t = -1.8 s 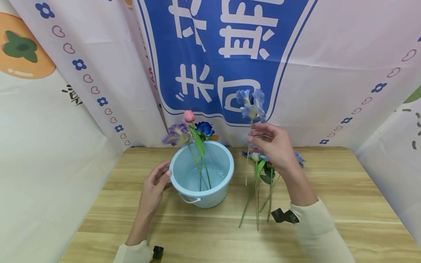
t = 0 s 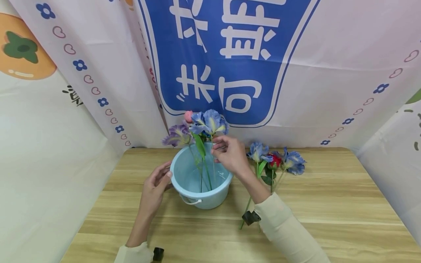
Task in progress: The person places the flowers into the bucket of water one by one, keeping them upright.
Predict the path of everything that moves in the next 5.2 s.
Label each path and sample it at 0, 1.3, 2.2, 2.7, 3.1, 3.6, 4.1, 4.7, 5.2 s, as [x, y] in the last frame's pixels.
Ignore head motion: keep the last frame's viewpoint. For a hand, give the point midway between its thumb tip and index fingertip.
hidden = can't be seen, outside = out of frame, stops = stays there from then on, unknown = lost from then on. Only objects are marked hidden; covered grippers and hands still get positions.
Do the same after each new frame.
blue artificial iris: [212, 126] [215, 148] stops
blue artificial iris: [293, 164] [293, 164] [293, 164] [293, 164] [293, 164] [292, 163] [294, 153] [288, 136] [276, 122]
right hand: [206, 146] [247, 150] [280, 162] [280, 170] [278, 174] [273, 176] [280, 169] [276, 157] [265, 146]

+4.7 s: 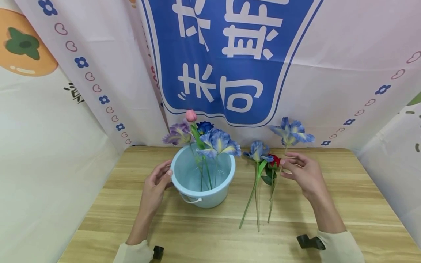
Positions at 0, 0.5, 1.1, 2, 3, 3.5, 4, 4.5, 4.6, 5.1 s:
blue artificial iris: [290, 136] [278, 122] [253, 101] [219, 96] [210, 113] [215, 119] stops
right hand: [277, 157] [266, 146] [242, 130] [213, 126] [206, 137] [208, 141] [216, 142] [238, 144] [242, 145] [258, 151]

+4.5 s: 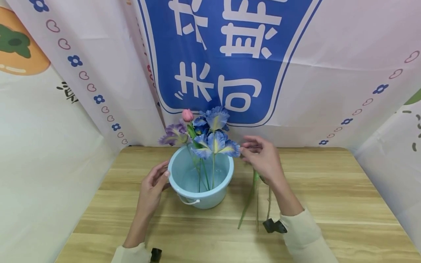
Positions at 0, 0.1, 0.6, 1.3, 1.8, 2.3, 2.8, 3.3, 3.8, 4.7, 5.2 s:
blue artificial iris: [257, 153] [257, 153] [257, 153] [257, 153] [257, 153] [257, 153] [260, 149] [265, 142] [268, 137] [263, 114] [246, 91]
right hand: [236, 144] [240, 145] [257, 151] [264, 165] [252, 172] [249, 176] [253, 172] [255, 166] [257, 163] [248, 146] [234, 129]

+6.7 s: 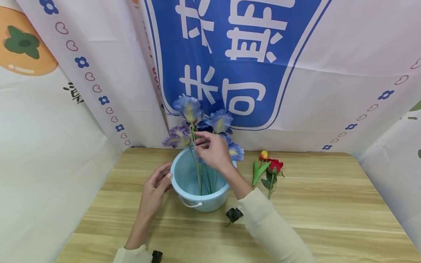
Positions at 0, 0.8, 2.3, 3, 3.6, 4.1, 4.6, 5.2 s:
blue artificial iris: [189, 113] [188, 121] stops
yellow-orange artificial tulip: [257, 175] [257, 175] [257, 175] [257, 175] [257, 175] [255, 175] [260, 172] [272, 164]
right hand: [189, 140] [190, 147] [245, 151] [259, 167] [254, 176] [251, 175] [256, 170] [266, 162]

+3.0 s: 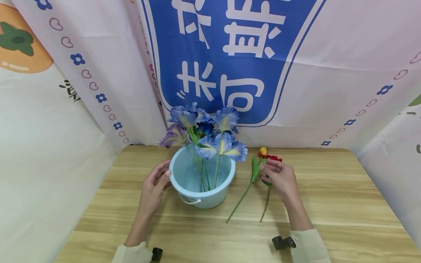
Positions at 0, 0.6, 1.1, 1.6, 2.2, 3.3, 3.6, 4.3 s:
yellow-orange artificial tulip: [255, 173] [255, 173] [253, 171] [258, 168] [270, 160] [255, 131] [248, 123] [214, 127]
right hand: [257, 164] [253, 173] [250, 172] [255, 167] [265, 158] [250, 128] [243, 121] [209, 127]

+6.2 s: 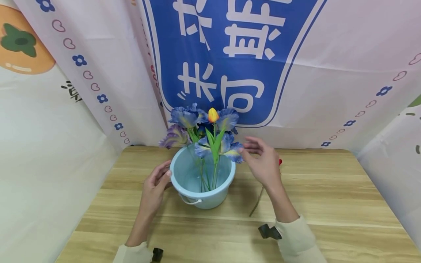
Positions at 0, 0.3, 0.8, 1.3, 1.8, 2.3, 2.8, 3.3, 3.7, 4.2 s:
red artificial rose: [270, 172] [270, 172] [270, 172] [270, 172] [270, 172] [271, 171] [269, 168] [270, 158] [267, 148] [256, 130]
right hand: [237, 144] [251, 147] [266, 157] [269, 167] [265, 175] [260, 177] [261, 175] [260, 163] [257, 151] [245, 136]

